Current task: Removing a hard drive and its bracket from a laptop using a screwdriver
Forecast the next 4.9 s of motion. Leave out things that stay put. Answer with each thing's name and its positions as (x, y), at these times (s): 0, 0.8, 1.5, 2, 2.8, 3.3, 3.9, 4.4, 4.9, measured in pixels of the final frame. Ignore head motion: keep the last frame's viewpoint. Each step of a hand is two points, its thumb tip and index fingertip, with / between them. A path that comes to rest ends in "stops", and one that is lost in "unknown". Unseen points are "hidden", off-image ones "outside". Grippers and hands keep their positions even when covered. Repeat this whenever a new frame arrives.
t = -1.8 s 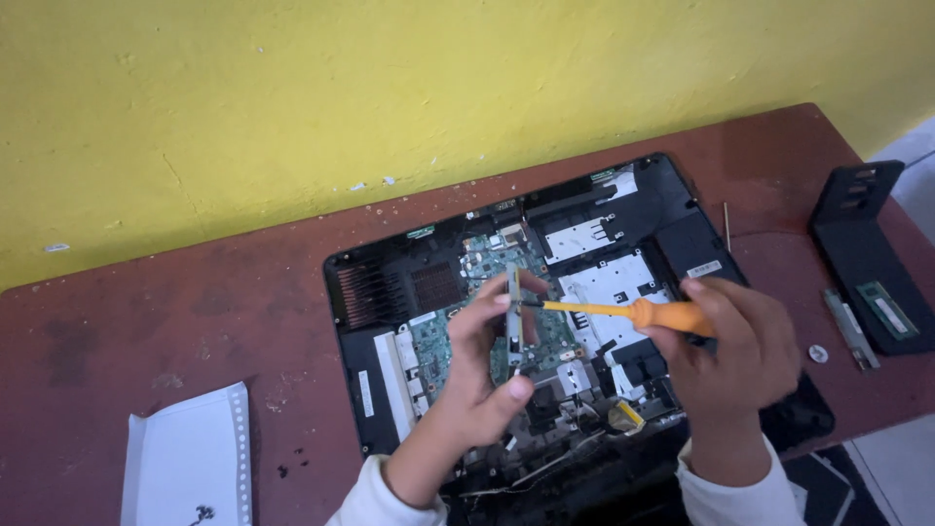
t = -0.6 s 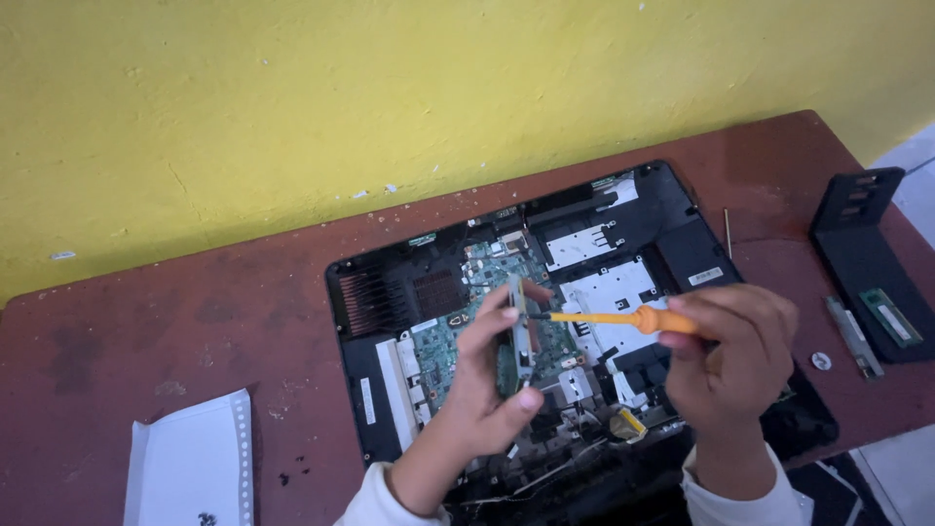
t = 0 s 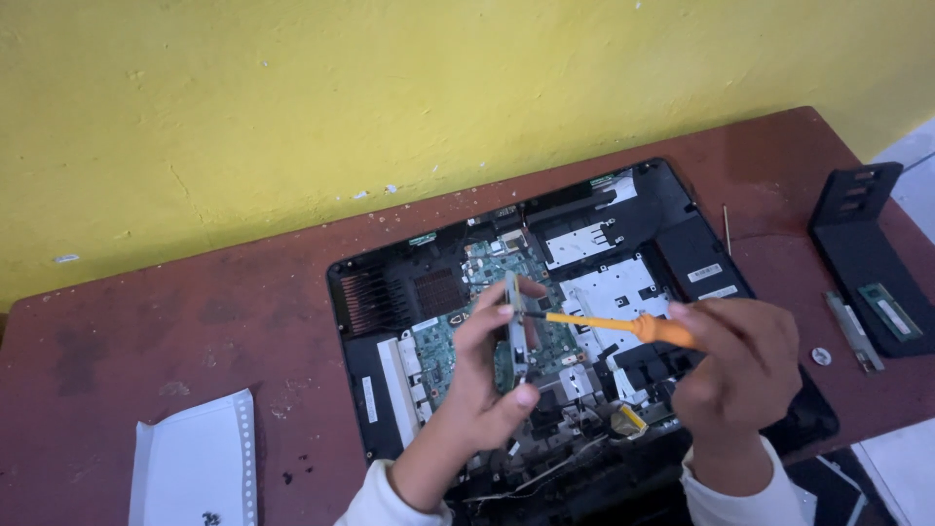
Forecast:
orange screwdriver: (631, 326) (630, 321) (635, 325) (621, 309) (627, 310) (616, 317) (639, 312) (631, 311) (634, 319)
right hand: (659, 360)/(671, 313) (667, 302)/(681, 320) (669, 311)/(668, 322) (657, 315)/(644, 292) (653, 302)/(633, 287) (646, 322)/(626, 299) (672, 304)/(670, 304) (663, 323)/(656, 308) (683, 294)/(650, 297)

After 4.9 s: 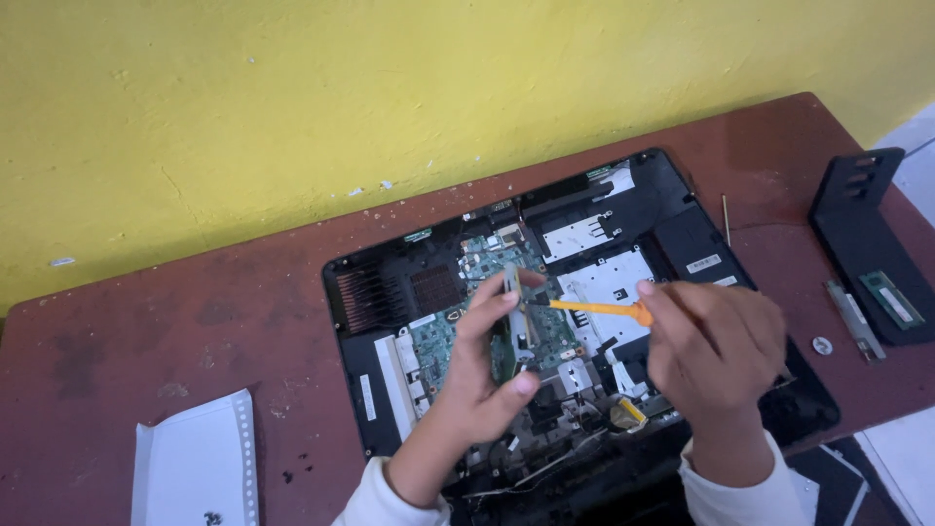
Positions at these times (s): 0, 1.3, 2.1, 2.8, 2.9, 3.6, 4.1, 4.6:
right hand: (683, 285)/(649, 289) (651, 290)/(649, 290) (659, 280)/(658, 294) (652, 280)/(646, 290) (649, 278)/(646, 288) (648, 296)/(649, 291) (630, 305)/(639, 284) (655, 283)/(637, 281)

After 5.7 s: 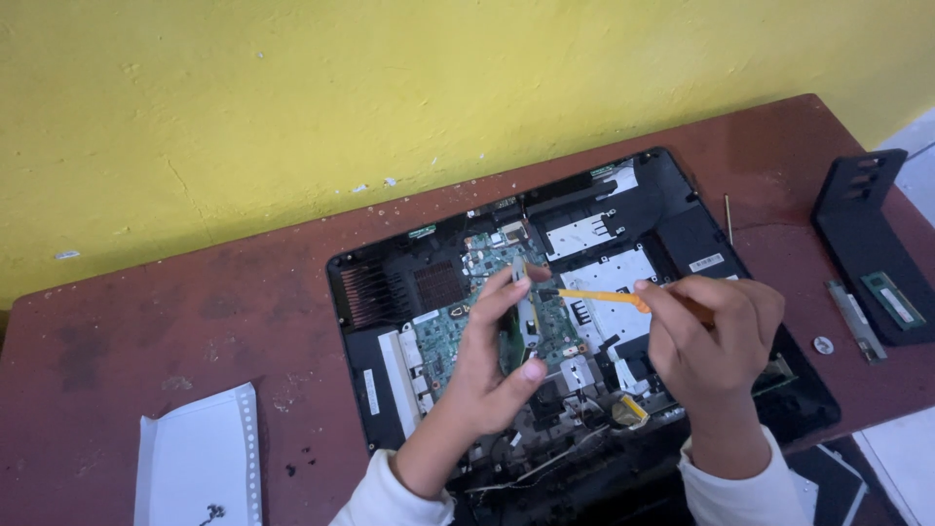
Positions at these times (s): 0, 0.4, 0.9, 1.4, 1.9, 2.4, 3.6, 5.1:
left hand: (537, 360)/(530, 288) (534, 363)/(526, 288) (533, 362)/(521, 300) (532, 361)/(522, 297) (525, 353)/(514, 295) (529, 351)/(518, 292) (531, 360)/(519, 296) (522, 357)/(512, 298)
right hand: (655, 271)/(636, 280) (657, 272)/(636, 280) (655, 274)/(635, 281) (656, 273)/(632, 280) (650, 282)/(634, 269) (645, 332)/(631, 282) (673, 281)/(661, 287) (649, 303)/(636, 277)

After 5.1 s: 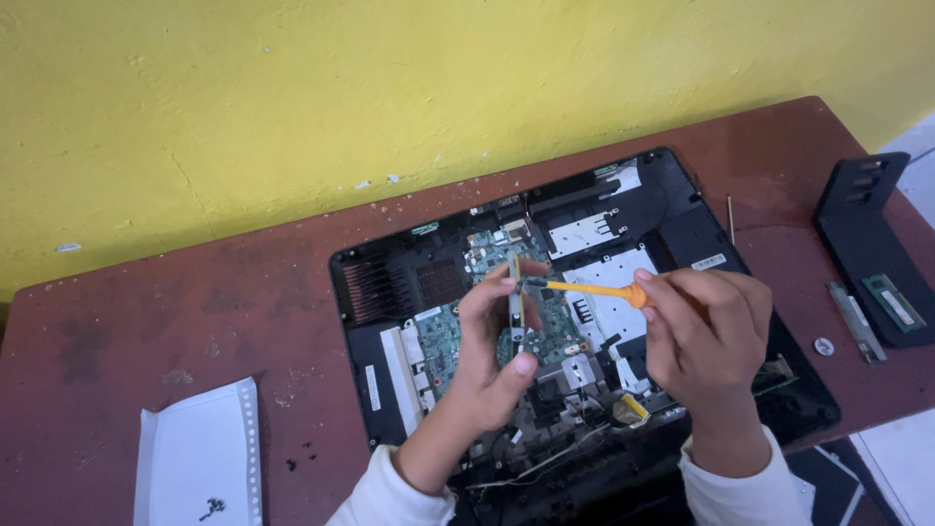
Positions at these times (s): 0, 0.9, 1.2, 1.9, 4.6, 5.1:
silver hard drive with metal bracket: (517, 305) (502, 302) (495, 300) outside outside (461, 519)
orange screwdriver: (624, 292) (630, 291) (641, 282) (524, 403) hidden hidden
left hand: (528, 350)/(518, 292) (515, 350)/(498, 284) (505, 346)/(478, 245) (355, 456)/(387, 390) (390, 490)/(407, 501) (519, 460)/(543, 467)
right hand: (654, 299)/(641, 273) (659, 303)/(647, 271) (671, 298)/(661, 264) (550, 409)/(534, 379) unknown

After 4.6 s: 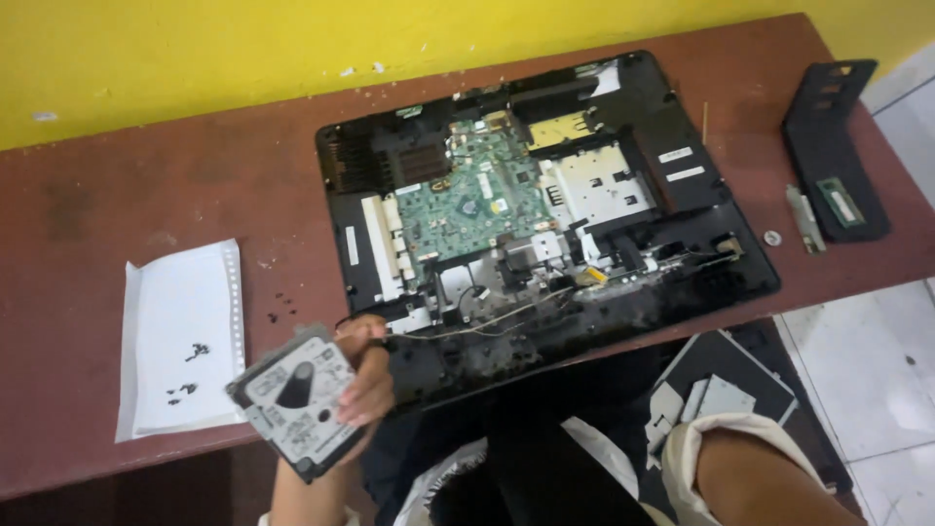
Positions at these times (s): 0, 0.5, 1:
silver hard drive with metal bracket: (299, 405) (430, 369) (490, 357)
left hand: (365, 335)/(380, 337) (489, 325)/(510, 326) (481, 300)/(503, 291)

